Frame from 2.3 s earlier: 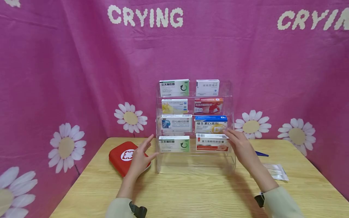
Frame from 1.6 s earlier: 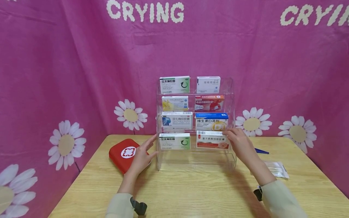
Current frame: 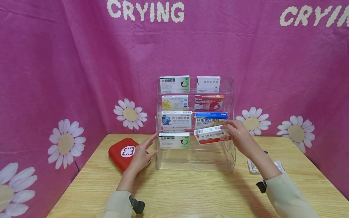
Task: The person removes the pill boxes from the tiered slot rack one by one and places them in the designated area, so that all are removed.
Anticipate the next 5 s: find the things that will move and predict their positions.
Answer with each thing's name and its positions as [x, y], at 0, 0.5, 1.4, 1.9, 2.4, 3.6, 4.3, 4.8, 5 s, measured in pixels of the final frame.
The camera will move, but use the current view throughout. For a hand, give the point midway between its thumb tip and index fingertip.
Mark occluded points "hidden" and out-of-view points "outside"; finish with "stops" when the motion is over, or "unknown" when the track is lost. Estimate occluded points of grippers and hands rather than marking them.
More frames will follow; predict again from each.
white and red pill box: [212, 134] [214, 132] [208, 144] [195, 157] [184, 165] [166, 177] [160, 179] [159, 182] [159, 182]
right hand: [225, 129] [226, 127] [225, 137] [211, 148] [200, 154] [181, 164] [176, 168] [175, 170] [175, 171]

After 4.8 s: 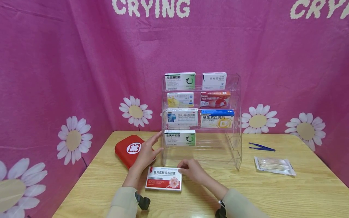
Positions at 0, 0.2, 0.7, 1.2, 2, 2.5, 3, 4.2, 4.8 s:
white and green pill box: [180, 138] [180, 138] [180, 138] [180, 138] [180, 138] [180, 138] [179, 138] [185, 130] [189, 135]
right hand: [180, 167] [181, 168] [181, 169] [181, 166] [190, 144] [194, 134] [192, 134] [200, 131] [205, 135]

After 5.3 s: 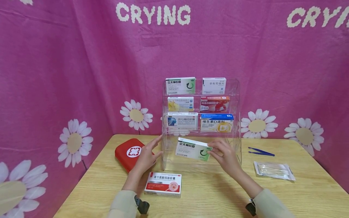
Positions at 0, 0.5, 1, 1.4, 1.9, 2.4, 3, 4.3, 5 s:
white and green pill box: [193, 150] [196, 161] [200, 174] [201, 181] [199, 184] stops
right hand: [209, 147] [211, 156] [213, 167] [213, 172] [211, 175] [210, 176] [209, 174] [228, 119] [226, 120]

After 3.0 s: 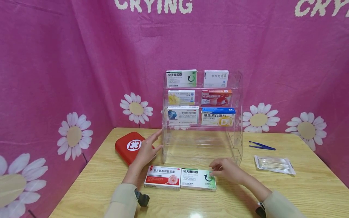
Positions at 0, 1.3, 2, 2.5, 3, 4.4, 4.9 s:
blue and yellow vitamin D box: [218, 117] [218, 117] [218, 117] [217, 116] [217, 113] [196, 139] [177, 167]
right hand: [210, 168] [229, 114] [227, 114] [227, 113] [228, 109] [212, 137] [191, 161]

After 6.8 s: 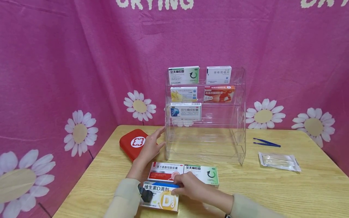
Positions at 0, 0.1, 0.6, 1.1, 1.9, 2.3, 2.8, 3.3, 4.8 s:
white pill box with blue head picture: [186, 112] [186, 112] [186, 112] [186, 112] [186, 112] [186, 112] [186, 112] [188, 113] [202, 160]
right hand: [175, 187] [175, 188] [174, 188] [177, 174] [197, 119] [200, 109] [198, 109] [201, 109] [219, 157]

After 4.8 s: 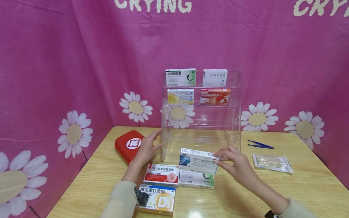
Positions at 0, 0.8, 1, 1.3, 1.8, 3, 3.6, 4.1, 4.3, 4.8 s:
white pill box with blue head picture: [198, 162] [198, 196] [198, 199] [197, 202] stops
right hand: [215, 158] [214, 184] [212, 186] [211, 189] [211, 191] [223, 132] [229, 101] [226, 94] stops

